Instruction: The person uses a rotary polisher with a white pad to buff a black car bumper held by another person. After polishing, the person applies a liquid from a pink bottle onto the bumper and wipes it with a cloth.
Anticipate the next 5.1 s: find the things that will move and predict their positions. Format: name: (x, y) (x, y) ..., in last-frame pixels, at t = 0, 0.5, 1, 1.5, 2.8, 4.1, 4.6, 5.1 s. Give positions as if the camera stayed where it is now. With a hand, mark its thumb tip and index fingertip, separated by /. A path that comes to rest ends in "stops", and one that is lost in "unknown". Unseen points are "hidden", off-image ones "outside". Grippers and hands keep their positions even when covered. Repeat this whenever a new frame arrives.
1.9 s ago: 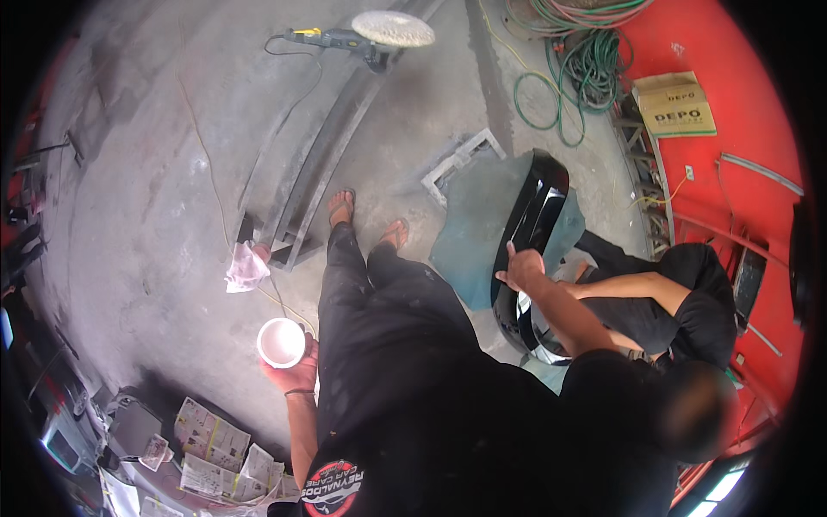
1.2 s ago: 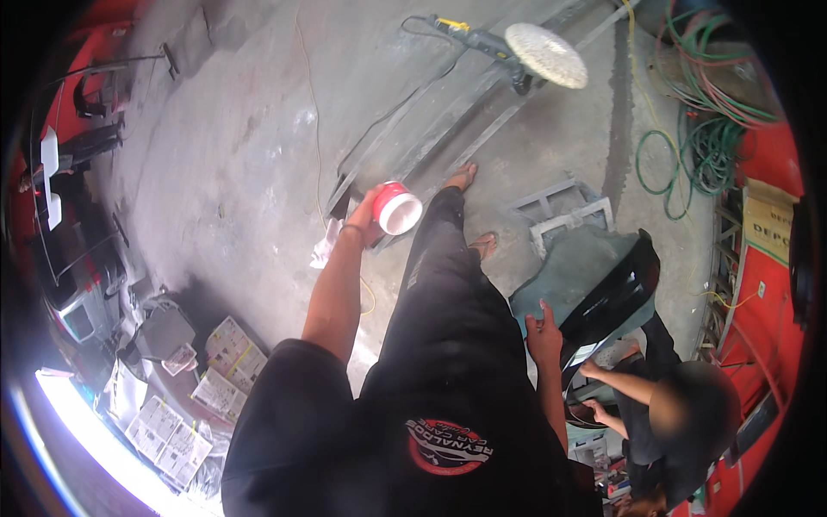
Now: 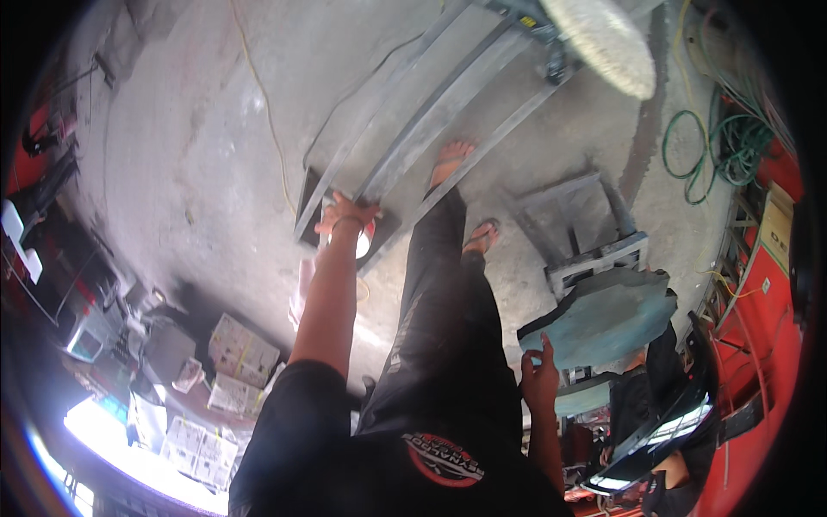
rotary polisher with white wool pad: (562, 32) (564, 29) (534, 28) (549, 14) (308, 380) (324, 450) (376, 459) (437, 464)
left hand: (378, 212)/(335, 197) (533, 52)/(529, 21) (530, 95)/(532, 82) (516, 49)/(515, 45) (331, 387)/(320, 383) (337, 407)/(339, 405) (367, 421)/(373, 418) (421, 427)/(425, 422)
right hand: (527, 357)/(546, 334) (502, 400)/(519, 389) (434, 413)/(450, 408) (421, 413)/(433, 404) (506, 365)/(520, 344) (313, 441)/(316, 437) (374, 454)/(382, 445) (444, 458)/(452, 447)

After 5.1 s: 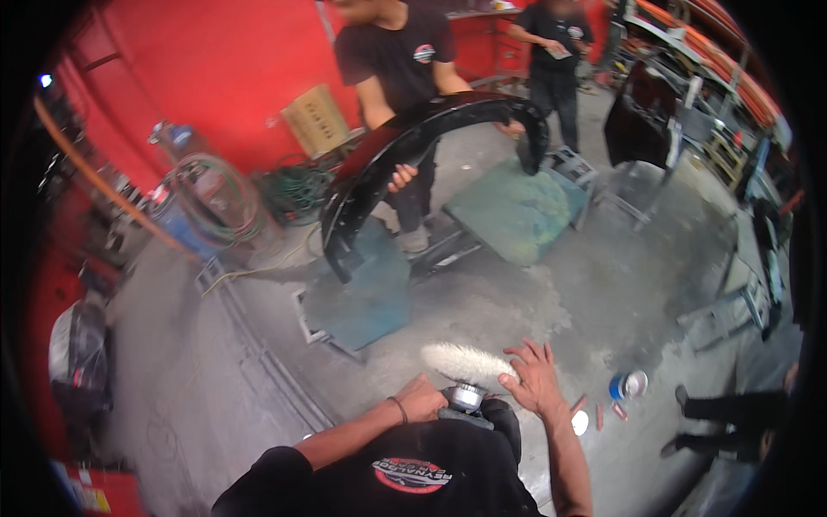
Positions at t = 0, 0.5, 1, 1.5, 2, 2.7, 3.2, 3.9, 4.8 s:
rotary polisher with white wool pad: (467, 392) (444, 372) (417, 364) (359, 375) (265, 327) (250, 274) (268, 238) (279, 251) (329, 259)
left hand: (435, 415)/(437, 412) (440, 404)/(436, 406) (410, 394)/(406, 393) (338, 390)/(334, 390) (254, 347)/(250, 342) (232, 284)/(235, 282) (243, 237)/(247, 235) (237, 235)/(245, 227) (294, 256)/(305, 248)
right hand: (500, 379)/(513, 366) (474, 330)/(463, 331) (445, 321)/(446, 327) (395, 336)/(400, 343) (307, 298)/(305, 295) (286, 271)/(289, 269) (282, 277)/(295, 277) (244, 266)/(258, 283) (288, 268)/(292, 276)

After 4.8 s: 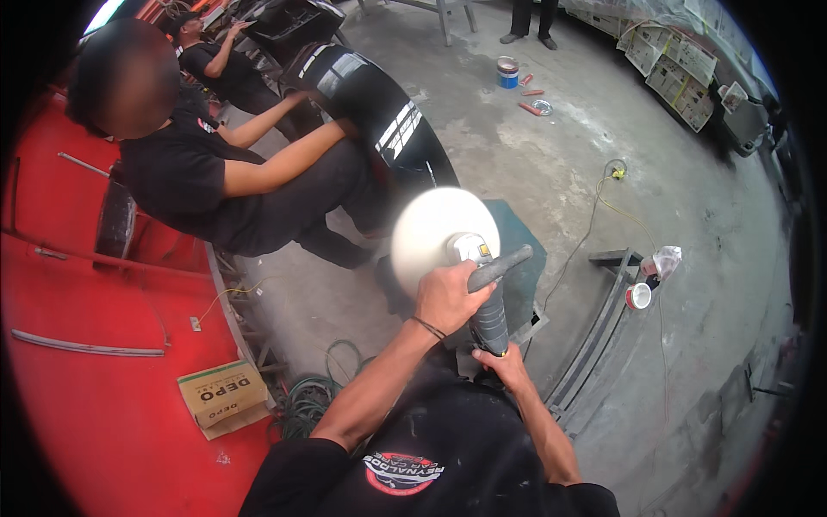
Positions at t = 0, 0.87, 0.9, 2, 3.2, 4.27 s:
rotary polisher with white wool pad: (473, 258) (472, 234) (472, 231) (470, 178) (464, 193) (415, 195)
left hand: (492, 284)/(474, 276) (489, 257)/(474, 248) (489, 254)/(474, 245) (483, 199)/(465, 192) (481, 217)/(464, 209) (409, 224)/(411, 202)
right hand: (478, 351)/(482, 353) (518, 324)/(496, 340) (519, 322)/(496, 339) (496, 297)/(509, 303) (490, 307)/(498, 302) (404, 313)/(412, 306)

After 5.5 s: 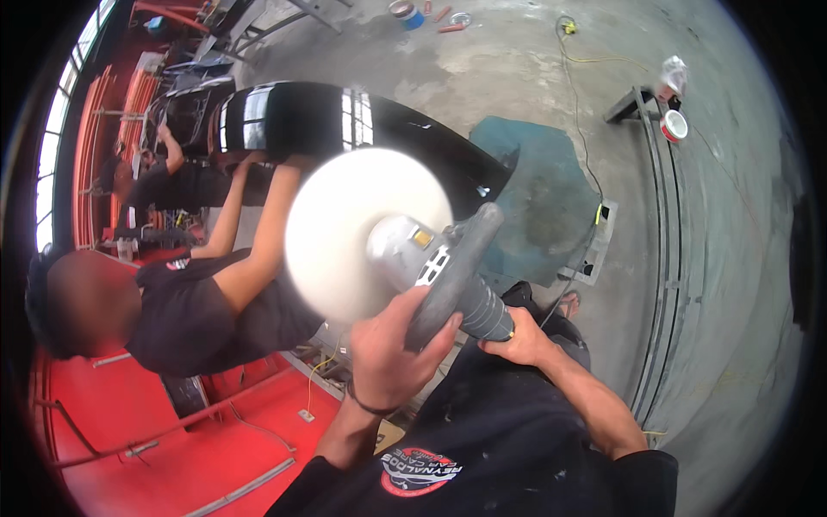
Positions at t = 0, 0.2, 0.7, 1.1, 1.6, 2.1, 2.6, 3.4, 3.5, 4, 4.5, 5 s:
rotary polisher with white wool pad: (411, 252) (420, 243) (439, 217) (357, 195) (464, 177) (505, 151) (470, 110) (455, 116) (469, 126) (511, 162) (441, 149) (471, 208)
left hand: (444, 314)/(426, 285) (455, 299)/(438, 269) (470, 269)/(452, 239) (381, 250)/(355, 227) (505, 207)/(482, 191) (551, 159)/(529, 151) (517, 99)/(491, 106) (513, 83)/(484, 97) (527, 102)/(499, 112) (562, 154)/(537, 156) (485, 136)/(464, 124) (507, 232)/(494, 205)
right hand: (482, 345)/(482, 327) (489, 341)/(490, 322) (496, 325)/(498, 308) (467, 291)/(465, 267) (537, 286)/(541, 279) (574, 267)/(572, 265) (573, 234)/(574, 229) (567, 240)/(565, 235) (572, 251)/(569, 246) (576, 284)/(574, 280) (521, 281)/(524, 278) (519, 332)/(521, 319)

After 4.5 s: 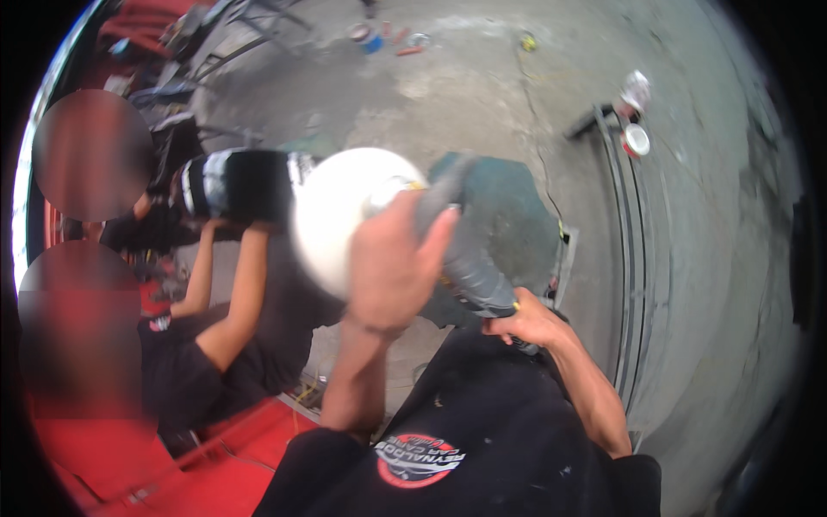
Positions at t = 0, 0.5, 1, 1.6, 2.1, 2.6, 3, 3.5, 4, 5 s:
rotary polisher with white wool pad: (407, 220) (437, 268) (478, 258) (435, 279) (423, 305) (441, 294) (395, 313) (461, 296) (455, 252) (392, 209)
left hand: (449, 218)/(428, 204) (472, 298)/(459, 274) (514, 280)/(504, 260) (487, 321)/(481, 296) (476, 356)/(477, 329) (486, 341)/(483, 315) (451, 361)/(442, 335) (498, 331)/(488, 310) (486, 285)/(468, 259) (414, 233)/(390, 209)
right hand: (487, 330)/(491, 325) (490, 371)/(491, 357) (496, 357)/(500, 354) (453, 370)/(449, 357) (431, 393)/(423, 376) (443, 384)/(441, 373) (439, 388)/(436, 372) (492, 378)/(492, 365) (555, 316)/(533, 337) (538, 264)/(525, 286)

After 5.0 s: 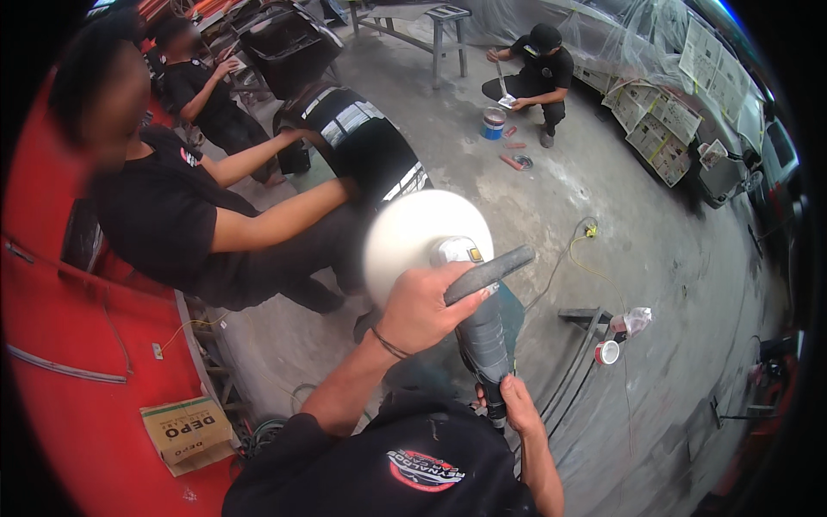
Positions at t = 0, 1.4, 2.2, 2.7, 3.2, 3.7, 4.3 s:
rotary polisher with white wool pad: (460, 268) (455, 245) (396, 174) (413, 238) (446, 318) (440, 343) (374, 287)
left hand: (481, 296)/(479, 270) (463, 271)/(459, 244) (388, 171)/(386, 161) (408, 268)/(406, 241) (452, 365)/(454, 339) (454, 386)/(457, 364) (401, 347)/(403, 319)
right hand: (508, 376)/(481, 386) (530, 355)/(500, 375) (457, 310)/(476, 301) (439, 369)/(454, 367) (430, 416)/(435, 409) (411, 426)/(414, 424) (364, 389)/(369, 376)

